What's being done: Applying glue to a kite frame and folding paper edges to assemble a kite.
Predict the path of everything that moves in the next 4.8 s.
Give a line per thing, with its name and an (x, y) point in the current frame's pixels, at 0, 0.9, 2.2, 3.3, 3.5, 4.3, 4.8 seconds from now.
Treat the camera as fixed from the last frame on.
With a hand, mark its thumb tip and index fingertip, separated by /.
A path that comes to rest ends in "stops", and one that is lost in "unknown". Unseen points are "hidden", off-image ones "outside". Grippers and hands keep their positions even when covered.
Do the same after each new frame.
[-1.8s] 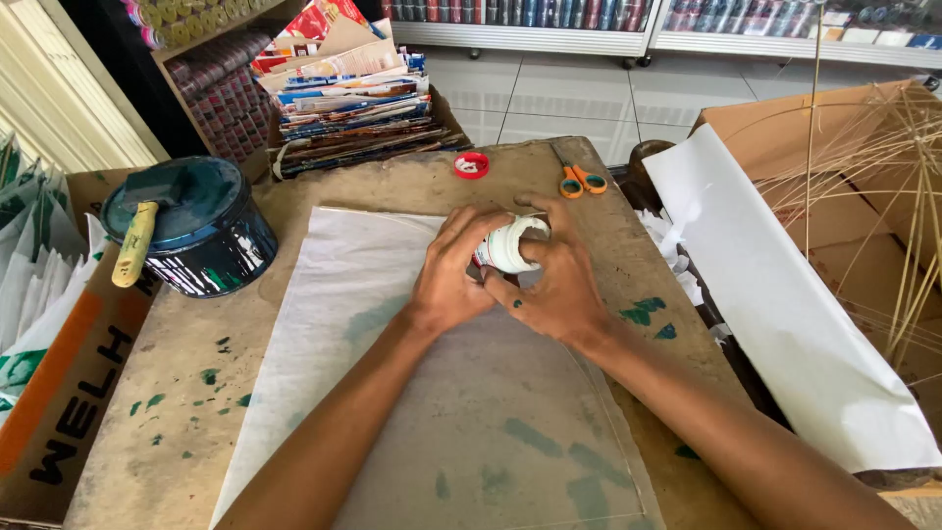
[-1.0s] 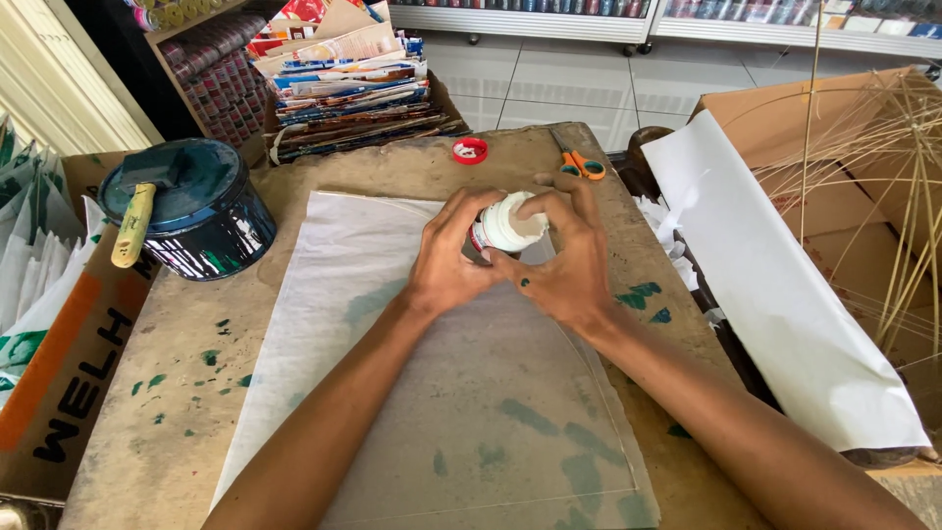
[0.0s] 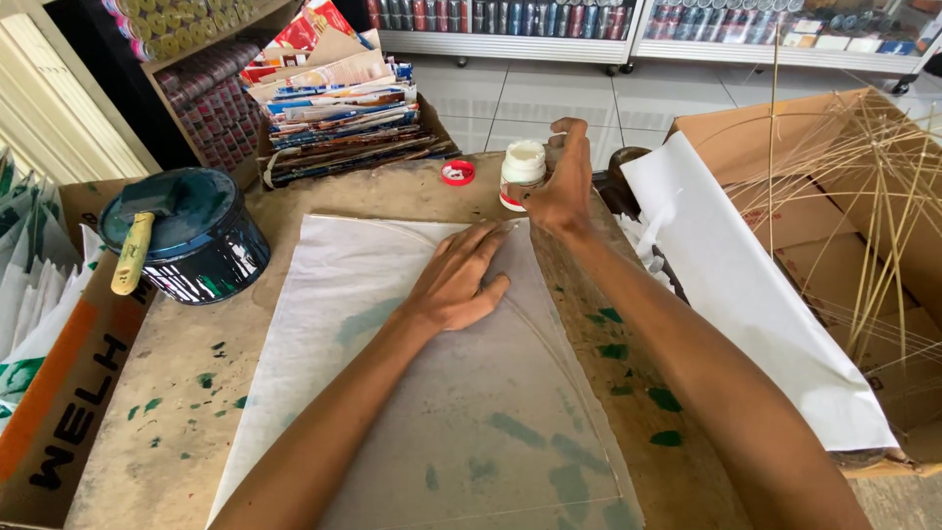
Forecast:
left hand: (504, 282)/(507, 240) (503, 261)/(509, 244) (496, 258)/(508, 245) stops
right hand: (507, 187)/(555, 127) (556, 242)/(524, 227) (547, 255)/(526, 228) (552, 261)/(527, 237) (553, 256)/(527, 242) (563, 276)/(532, 259) (567, 274)/(541, 269)

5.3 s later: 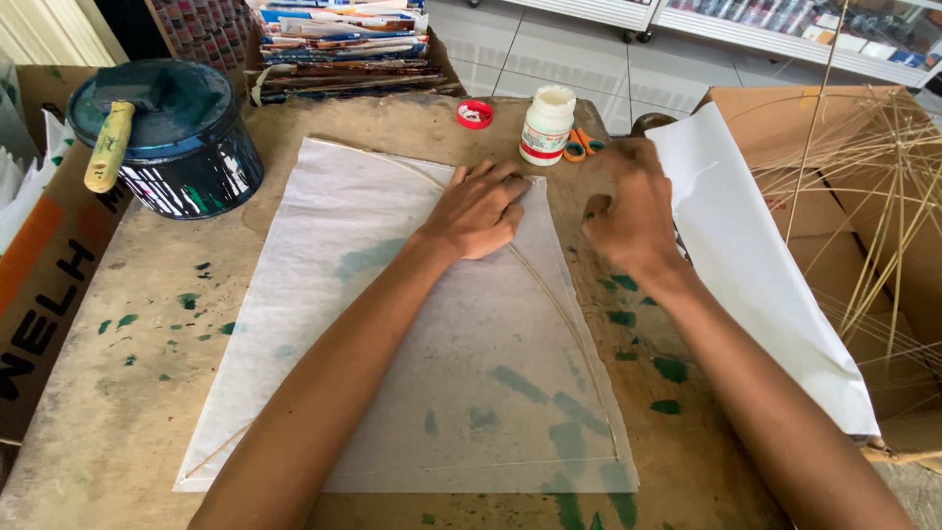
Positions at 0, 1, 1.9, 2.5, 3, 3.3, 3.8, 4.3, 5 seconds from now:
white glue jar with red label: (546, 125) (553, 136) (521, 190) (520, 188) (510, 177) (493, 167) (481, 165) (478, 175) (475, 172)
left hand: (511, 209)/(527, 198) (536, 207)/(514, 125) (525, 216)/(512, 167) (528, 217)/(509, 165) (510, 208)/(500, 147) (501, 195)/(480, 141) (491, 188)/(469, 137) (489, 204)/(479, 159) (530, 241)/(543, 218)
right hand: (605, 202)/(583, 171) (536, 151)/(611, 84) (500, 213)/(537, 207) (503, 215)/(531, 211) (536, 211)/(549, 154) (539, 216)/(549, 163) (552, 210)/(556, 165) (580, 210)/(562, 185) (582, 237)/(549, 209)

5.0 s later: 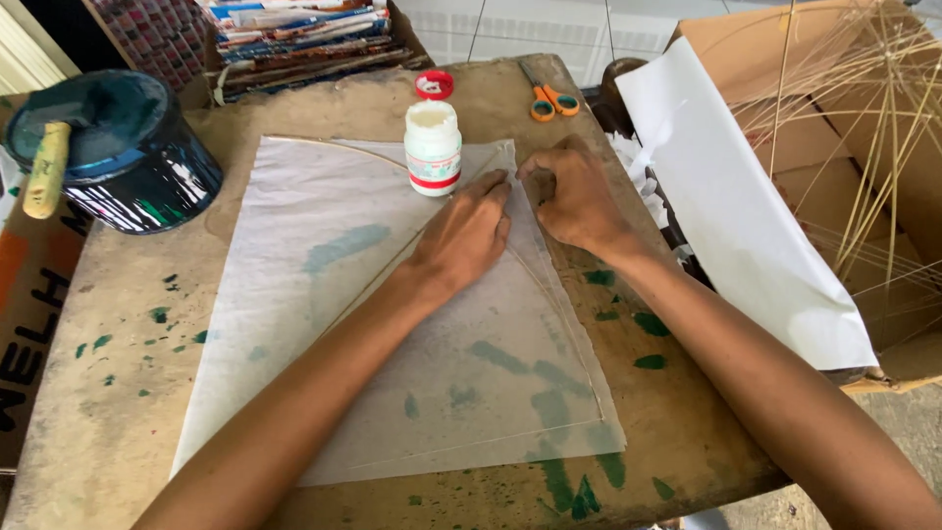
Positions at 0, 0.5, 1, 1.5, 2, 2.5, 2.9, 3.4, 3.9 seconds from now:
right hand: (556, 201)/(518, 176) (552, 194)/(519, 184) (552, 209)/(520, 187) (554, 215)/(521, 189) (555, 215)/(520, 194) (562, 227)/(528, 203) (567, 247)/(533, 214) (574, 260)/(536, 223) (575, 264)/(537, 235)

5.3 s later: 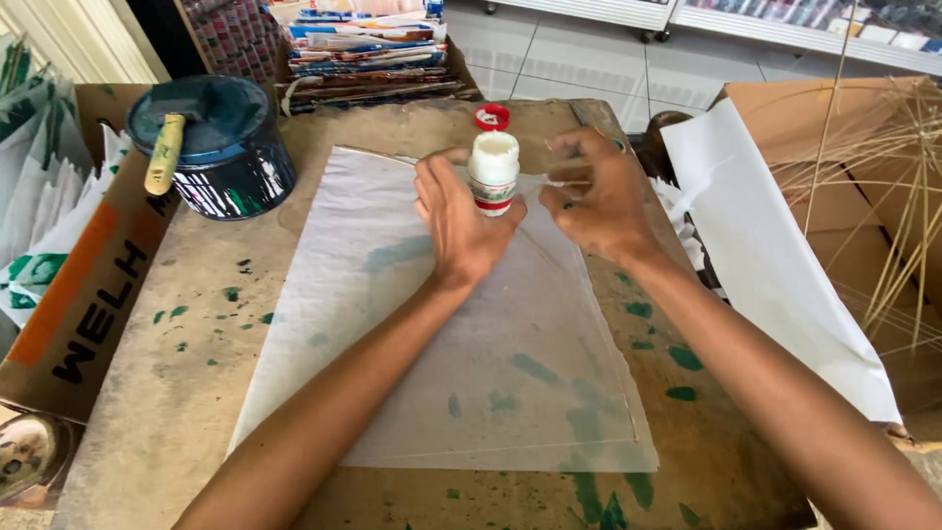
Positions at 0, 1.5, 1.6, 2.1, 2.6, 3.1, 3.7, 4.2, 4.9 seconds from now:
white glue jar with red label: (493, 174) (511, 186) (512, 185) (480, 175) (472, 180) stops
left hand: (517, 207)/(466, 159) (523, 212)/(496, 171) (523, 215)/(495, 170) (500, 204)/(463, 163) (503, 210)/(447, 154) (552, 262)/(563, 254) (558, 268)/(546, 263) (553, 266)/(545, 267) (561, 268)/(558, 258)
right hand: (550, 188)/(550, 148) (494, 210)/(508, 197) (495, 214)/(507, 198) (560, 219)/(553, 165) (622, 276)/(588, 256) (617, 291)/(583, 266) (618, 293)/(579, 267) (616, 296)/(588, 269) (609, 296)/(583, 264)

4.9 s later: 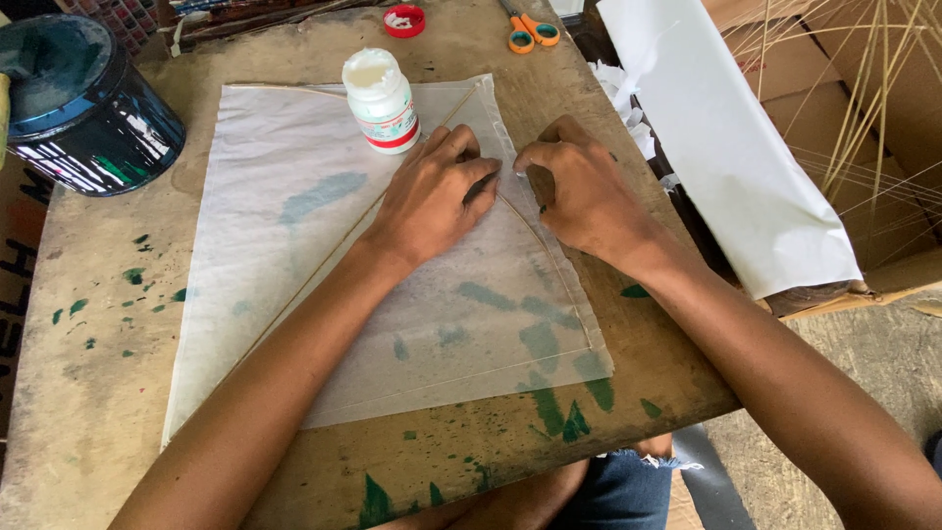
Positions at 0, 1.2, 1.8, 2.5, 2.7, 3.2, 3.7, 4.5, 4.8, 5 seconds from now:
left hand: (499, 180)/(496, 170) (498, 182)/(497, 175) (498, 182)/(498, 174) (496, 182)/(496, 174) (495, 184)/(496, 174) (493, 202)/(488, 209) (487, 200)/(491, 210) (429, 148)/(347, 105) (402, 141)/(353, 100) (401, 147)/(349, 90)
right hand: (557, 202)/(524, 172) (562, 221)/(524, 186) (568, 239)/(532, 211) (584, 251)/(539, 232) (580, 251)/(543, 229) (571, 258)/(542, 227) (587, 249)/(550, 210) (442, 116)/(427, 59) (385, 132)/(371, 74) (385, 136)/(379, 85)

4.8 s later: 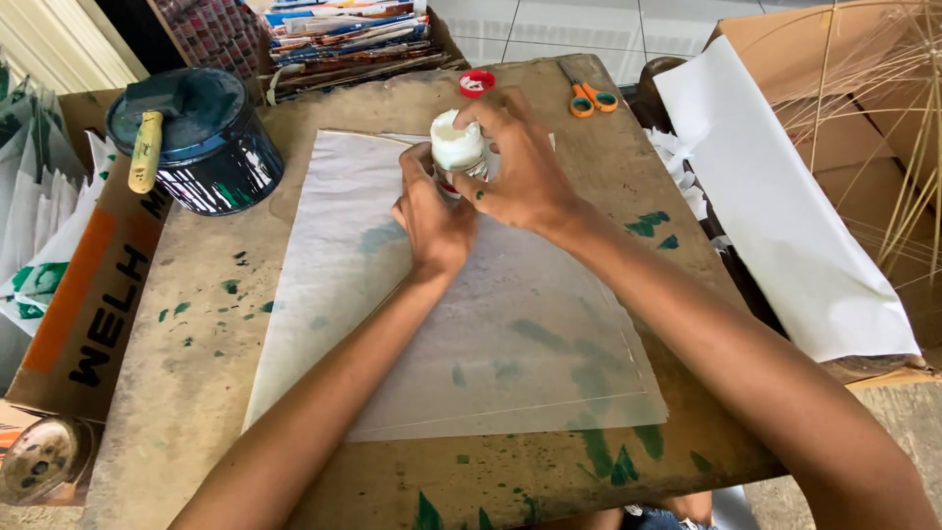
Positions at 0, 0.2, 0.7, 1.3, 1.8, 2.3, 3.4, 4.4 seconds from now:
left hand: (471, 186)/(433, 149) (471, 192)/(433, 141) (462, 215)/(451, 138) (466, 225)/(457, 137) (474, 192)/(430, 149) (515, 205)/(521, 182) (548, 281)/(578, 276) (544, 306)/(588, 278)
right hand: (461, 178)/(456, 130) (461, 182)/(461, 139) (466, 182)/(479, 172) (473, 187)/(510, 181) (506, 198)/(503, 137) (628, 273)/(598, 249) (636, 280)/(599, 263) (623, 299)/(591, 272)

